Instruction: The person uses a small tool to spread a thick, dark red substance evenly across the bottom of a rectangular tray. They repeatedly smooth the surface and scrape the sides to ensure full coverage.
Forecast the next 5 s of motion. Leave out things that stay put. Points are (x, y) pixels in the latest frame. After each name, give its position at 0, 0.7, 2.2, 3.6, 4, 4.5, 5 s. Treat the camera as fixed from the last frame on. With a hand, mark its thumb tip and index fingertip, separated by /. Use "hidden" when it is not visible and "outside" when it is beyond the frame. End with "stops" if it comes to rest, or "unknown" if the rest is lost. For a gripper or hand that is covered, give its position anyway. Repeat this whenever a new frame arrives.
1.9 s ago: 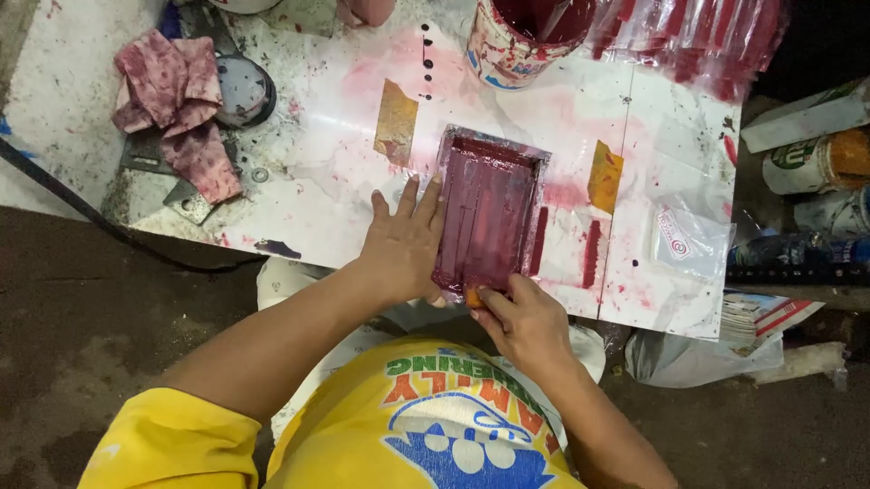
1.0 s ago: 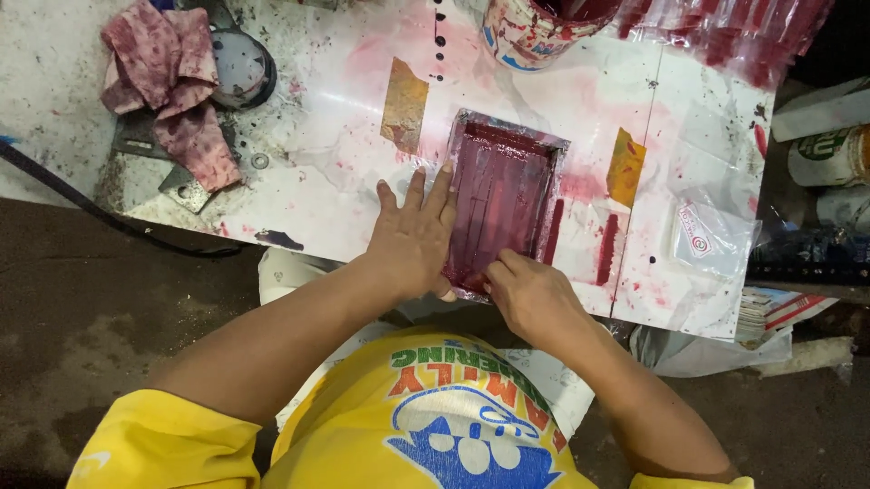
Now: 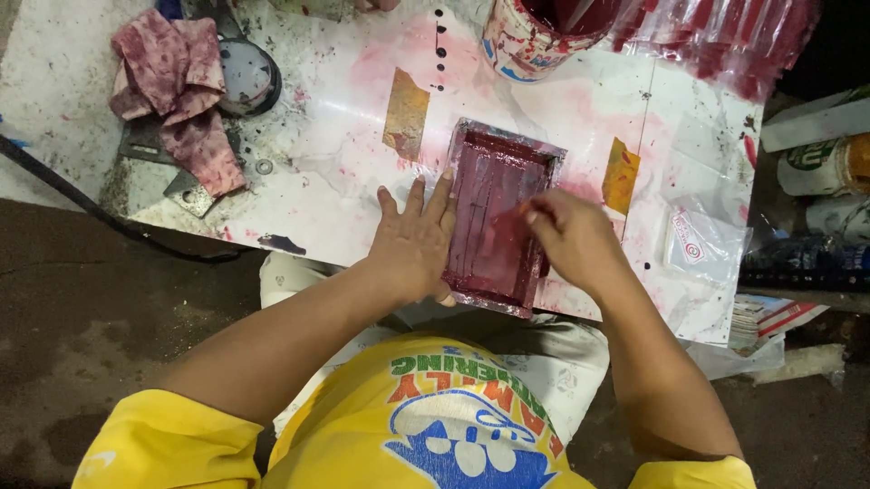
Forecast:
small red-stained scraper: (514, 223) (518, 161) (457, 269) (501, 258) (491, 282) (495, 266) (496, 278)
right hand: (527, 220)/(527, 209) (519, 165)/(527, 153) (460, 266)/(471, 268) (502, 257)/(511, 252) (497, 282)/(503, 277) (502, 260)/(511, 257) (503, 279)/(515, 278)

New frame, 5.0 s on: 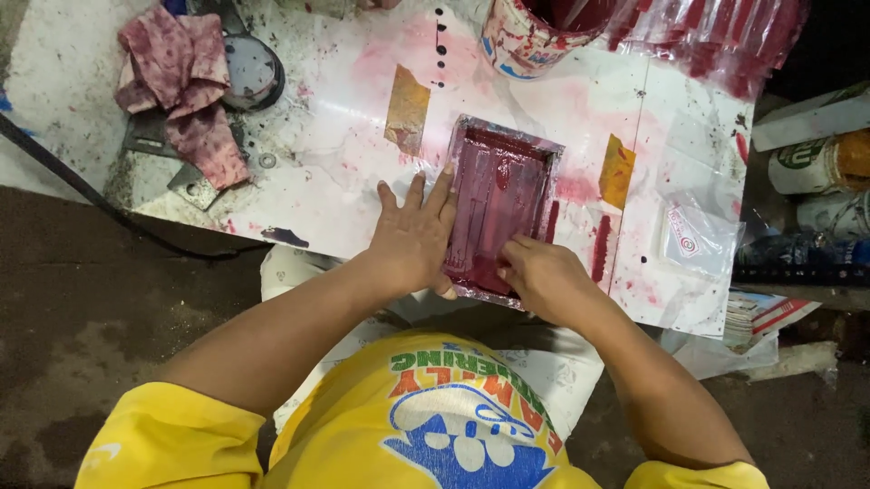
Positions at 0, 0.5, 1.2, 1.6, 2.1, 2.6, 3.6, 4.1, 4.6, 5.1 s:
small red-stained scraper: (495, 272) (484, 275) (479, 276) (479, 274) (522, 190) (505, 165) (506, 158) (499, 260) (520, 165) (509, 151)
right hand: (502, 273)/(514, 271) (490, 269)/(501, 270) (482, 275)/(494, 277) (483, 269)/(492, 275) (527, 197)/(538, 191) (507, 170)/(512, 164) (509, 155)/(514, 160) (508, 256)/(511, 248) (515, 170)/(525, 157) (520, 160)/(521, 148)

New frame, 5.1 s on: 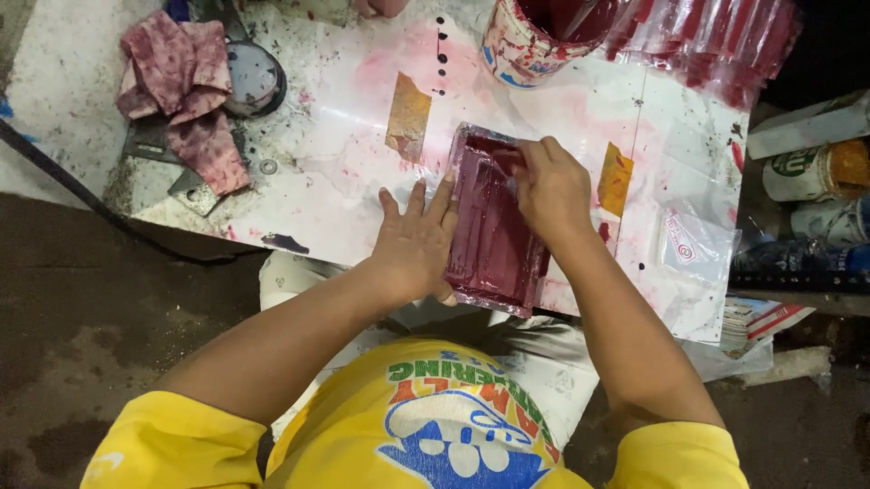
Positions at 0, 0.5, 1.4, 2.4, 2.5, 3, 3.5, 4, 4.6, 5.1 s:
small red-stained scraper: (508, 159) (487, 215) (514, 182) (492, 269) (489, 285) (521, 180) (517, 177) (509, 161) (491, 284) (515, 177)
right hand: (519, 168)/(521, 156) (499, 217)/(508, 225) (514, 185)/(522, 173) (497, 277)/(502, 282) (495, 293)/(497, 296) (527, 179)/(539, 164) (514, 185)/(525, 175) (513, 162)/(518, 163) (495, 289)/(501, 290) (514, 180)/(523, 168)

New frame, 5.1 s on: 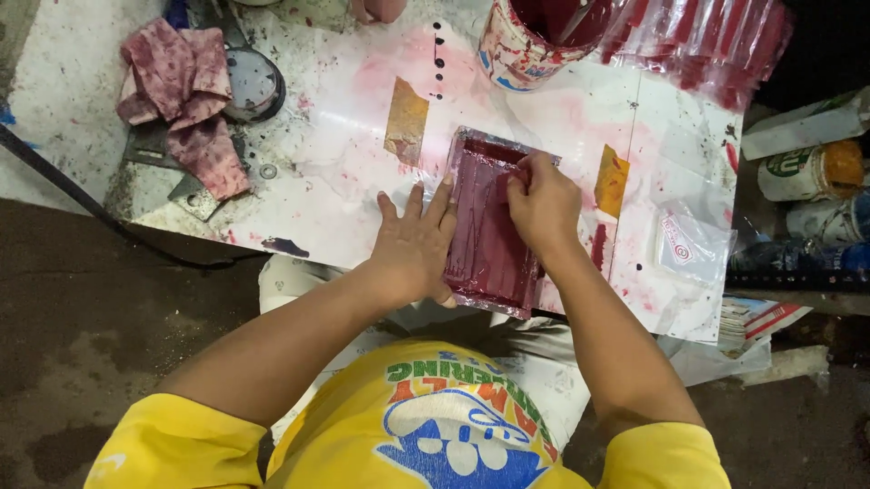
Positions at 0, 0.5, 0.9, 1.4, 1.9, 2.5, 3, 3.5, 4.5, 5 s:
small red-stained scraper: (513, 179) (509, 178) (510, 162) (490, 272) (484, 281) (510, 177) (509, 172) (513, 158) (488, 283) (516, 183)
right hand: (511, 182)/(520, 170) (512, 179)/(517, 162) (518, 166)/(520, 163) (494, 283)/(498, 287) (490, 262)/(492, 265) (512, 178)/(522, 163) (510, 175)/(521, 164) (524, 163)/(526, 152) (495, 286)/(502, 281) (523, 179)/(533, 166)

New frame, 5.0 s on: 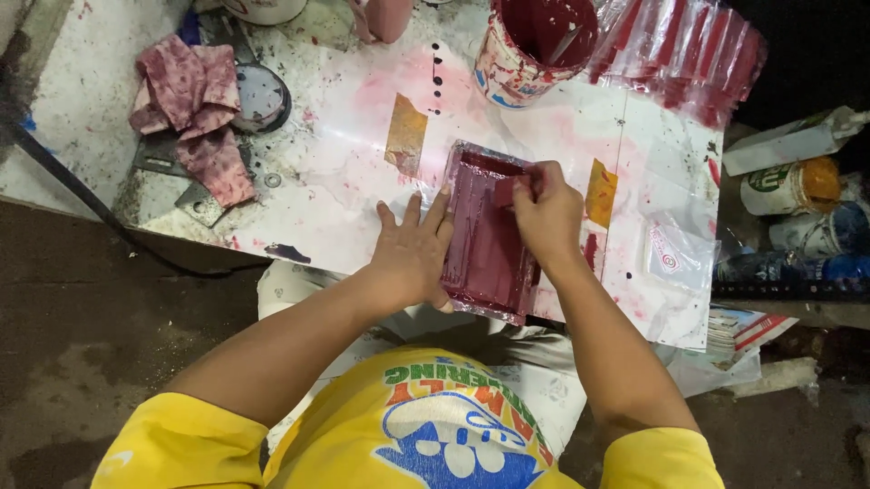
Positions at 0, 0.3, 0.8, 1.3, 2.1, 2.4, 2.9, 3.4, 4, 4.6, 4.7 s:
small red-stained scraper: (510, 192) (509, 185) (510, 177) (504, 171) (484, 285) (503, 216) (507, 184) (498, 182) (498, 169) (477, 223) (473, 271)
right hand: (517, 188)/(526, 176) (510, 186)/(521, 173) (520, 177)/(519, 164) (514, 172)/(515, 163) (487, 285)/(495, 281) (516, 209)/(518, 199) (507, 187)/(514, 177) (499, 190)/(506, 181) (510, 174)/(512, 163) (486, 222)/(492, 228) (484, 276)/(490, 281)

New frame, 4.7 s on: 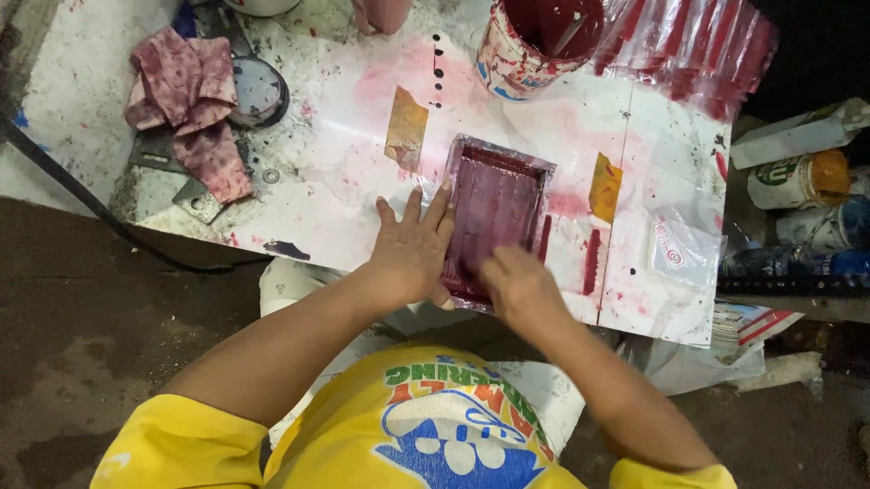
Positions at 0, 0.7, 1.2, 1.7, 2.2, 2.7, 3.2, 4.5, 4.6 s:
small red-stained scraper: (474, 269) (517, 199) (508, 187) (509, 188) (502, 166) (482, 297) (512, 218) (526, 171) (522, 170)
right hand: (485, 273)/(491, 279) (529, 195)/(537, 182) (508, 189)/(519, 176) (507, 190)/(518, 177) (506, 166)/(509, 168) (485, 303)/(489, 308) (525, 209)/(526, 194) (535, 170)/(535, 168) (533, 168)/(534, 172)

